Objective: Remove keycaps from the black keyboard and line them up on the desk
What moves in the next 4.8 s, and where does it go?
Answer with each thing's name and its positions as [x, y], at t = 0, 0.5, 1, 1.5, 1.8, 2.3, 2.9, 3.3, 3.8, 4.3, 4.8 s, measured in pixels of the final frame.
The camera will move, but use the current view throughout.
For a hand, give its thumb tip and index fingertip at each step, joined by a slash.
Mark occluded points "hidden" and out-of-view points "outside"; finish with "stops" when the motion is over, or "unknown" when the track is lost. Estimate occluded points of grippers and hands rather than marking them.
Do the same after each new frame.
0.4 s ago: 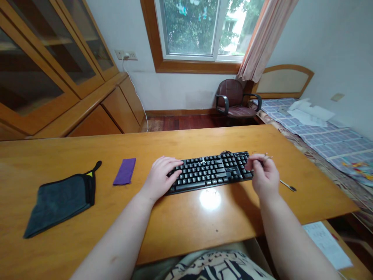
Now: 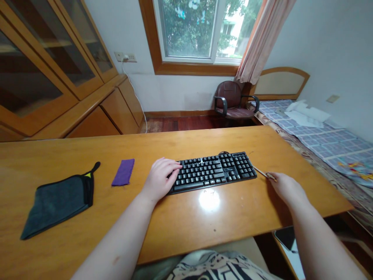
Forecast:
black keyboard: [205, 173] [205, 173] [205, 173] [205, 173] [205, 173] [205, 171] [217, 169] stops
black wire keycap puller: [250, 168] [247, 180] [199, 192] [209, 175] [211, 174] [209, 172] [185, 150] [174, 152] [171, 155] stops
white toothbrush: [269, 177] [216, 182] [139, 176] [107, 180] [104, 181] [101, 182] stops
left hand: [178, 171]/[182, 169] [186, 179]/[195, 181] [139, 191]/[140, 190] [110, 188]/[107, 190] [105, 187]/[101, 187] [153, 179]/[151, 170] [171, 167]/[170, 161] [172, 167]/[172, 160] stops
right hand: [269, 178]/[266, 176] [244, 182]/[237, 176] [196, 188]/[186, 179] [205, 177]/[200, 170] [212, 179]/[203, 169] [211, 166]/[206, 169] [180, 154]/[181, 152] [172, 151]/[171, 154] [167, 157]/[168, 160] [167, 160]/[169, 162] [167, 162]/[167, 164]

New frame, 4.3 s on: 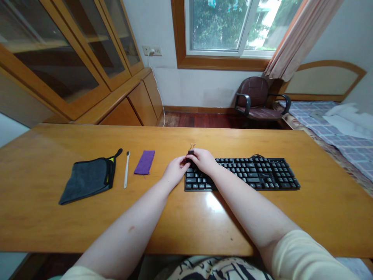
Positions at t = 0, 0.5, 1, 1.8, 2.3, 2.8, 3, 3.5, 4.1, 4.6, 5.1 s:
black wire keycap puller: [191, 152] [191, 153] [198, 147] [197, 148] [196, 150] [197, 150] [196, 150] [195, 153] [192, 158] [192, 157] [198, 151]
black keycap: hidden hidden [190, 158] [188, 157] [186, 159] [186, 158] [186, 158] [186, 160] [184, 158] [183, 156] [182, 155]
left hand: [190, 163]/[191, 159] [191, 163]/[192, 159] [191, 162]/[194, 159] [189, 160]/[189, 155] [189, 161]/[188, 156] [188, 160]/[187, 155] [189, 161]/[188, 155] [185, 159]/[185, 157] [182, 158]/[183, 154] [182, 157]/[180, 152] [185, 158]/[184, 153]
right hand: [187, 156]/[188, 158] [187, 158]/[186, 160] [190, 151]/[191, 154] [190, 150]/[191, 152] [188, 155]/[188, 157] [188, 153]/[187, 158] [188, 153]/[188, 157] [187, 156]/[187, 159] [184, 164]/[182, 164] [184, 164]/[184, 164] [190, 154]/[191, 157]

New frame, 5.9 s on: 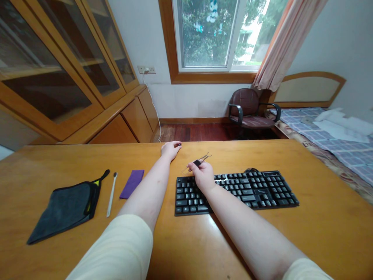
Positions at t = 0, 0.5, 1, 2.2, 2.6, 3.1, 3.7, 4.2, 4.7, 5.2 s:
black wire keycap puller: [197, 163] [197, 163] [197, 163] [196, 161] [196, 162] [194, 163] [197, 165] [195, 166] [191, 171] [191, 174]
left hand: [181, 146]/[181, 143] [178, 146]/[178, 144] [178, 146]/[177, 142] [177, 146]/[175, 142] [176, 146]/[176, 143] [178, 163]/[180, 159] [190, 183]/[191, 176] [191, 183]/[191, 176] [191, 184]/[191, 177] [192, 185]/[192, 180]
right hand: [189, 164]/[187, 169] [188, 164]/[187, 170] [188, 164]/[187, 170] [188, 162]/[188, 166] [188, 162]/[188, 166] [188, 162]/[186, 166] [189, 166]/[192, 168] [188, 170]/[192, 172] [185, 174]/[189, 178] [185, 179]/[187, 180]

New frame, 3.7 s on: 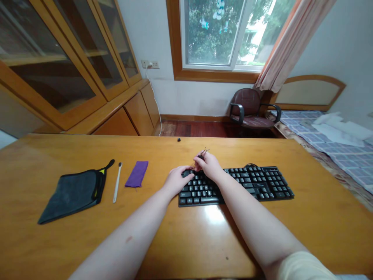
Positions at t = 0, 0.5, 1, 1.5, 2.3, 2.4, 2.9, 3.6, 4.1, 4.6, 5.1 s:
black wire keycap puller: [200, 158] [198, 159] [194, 163] [194, 165] [195, 160] [195, 160] [195, 159] [198, 156] [200, 157] [198, 162] [199, 162]
black keycap: [192, 170] hidden hidden hidden hidden hidden hidden [194, 169] [189, 168] [186, 166] [186, 165]
left hand: [193, 175]/[193, 168] [193, 175]/[193, 168] [194, 176]/[194, 170] [195, 177]/[195, 172] [195, 174]/[197, 170] [194, 174]/[197, 170] [194, 174]/[197, 169] [195, 174]/[196, 170] [192, 172]/[192, 166] [188, 169]/[189, 164] [186, 165]/[188, 164]
right hand: [193, 158]/[196, 160] [192, 161]/[195, 164] [188, 165]/[192, 169] [189, 169]/[191, 171] [189, 164]/[192, 166] [189, 164]/[192, 166] [190, 163]/[192, 164] [193, 158]/[195, 161] [192, 160]/[195, 162] [190, 165]/[190, 167] [190, 164]/[189, 166]

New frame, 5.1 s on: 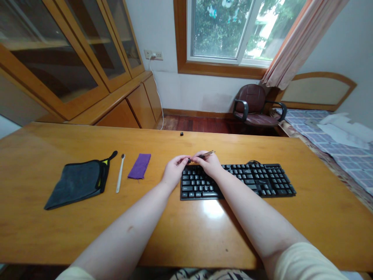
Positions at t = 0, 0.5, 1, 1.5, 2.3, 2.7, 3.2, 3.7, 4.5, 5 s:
black keycap: [189, 159] [183, 157] [180, 152] [191, 136] [188, 134] stops
left hand: [189, 160]/[190, 158] [183, 156]/[183, 155] [185, 154]/[184, 149] [192, 139]/[192, 136] [191, 135]/[189, 130] [182, 133]/[180, 130] [178, 134]/[179, 133] [178, 134]/[179, 132] [182, 132]/[181, 126] [188, 135]/[189, 132]

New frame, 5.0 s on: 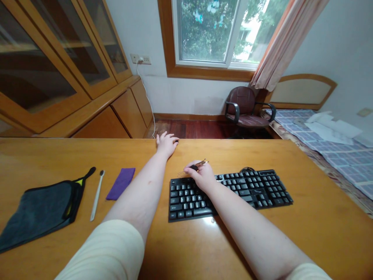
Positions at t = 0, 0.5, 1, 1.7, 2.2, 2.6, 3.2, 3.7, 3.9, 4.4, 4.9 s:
left hand: [178, 143]/[179, 140] [174, 142]/[176, 139] [174, 142]/[174, 139] [171, 143]/[171, 136] [167, 142]/[168, 140] [170, 142]/[169, 137] [173, 141]/[173, 140] [173, 142]/[174, 141] [173, 142]/[174, 140] [173, 142]/[174, 140] [165, 140]/[165, 135]

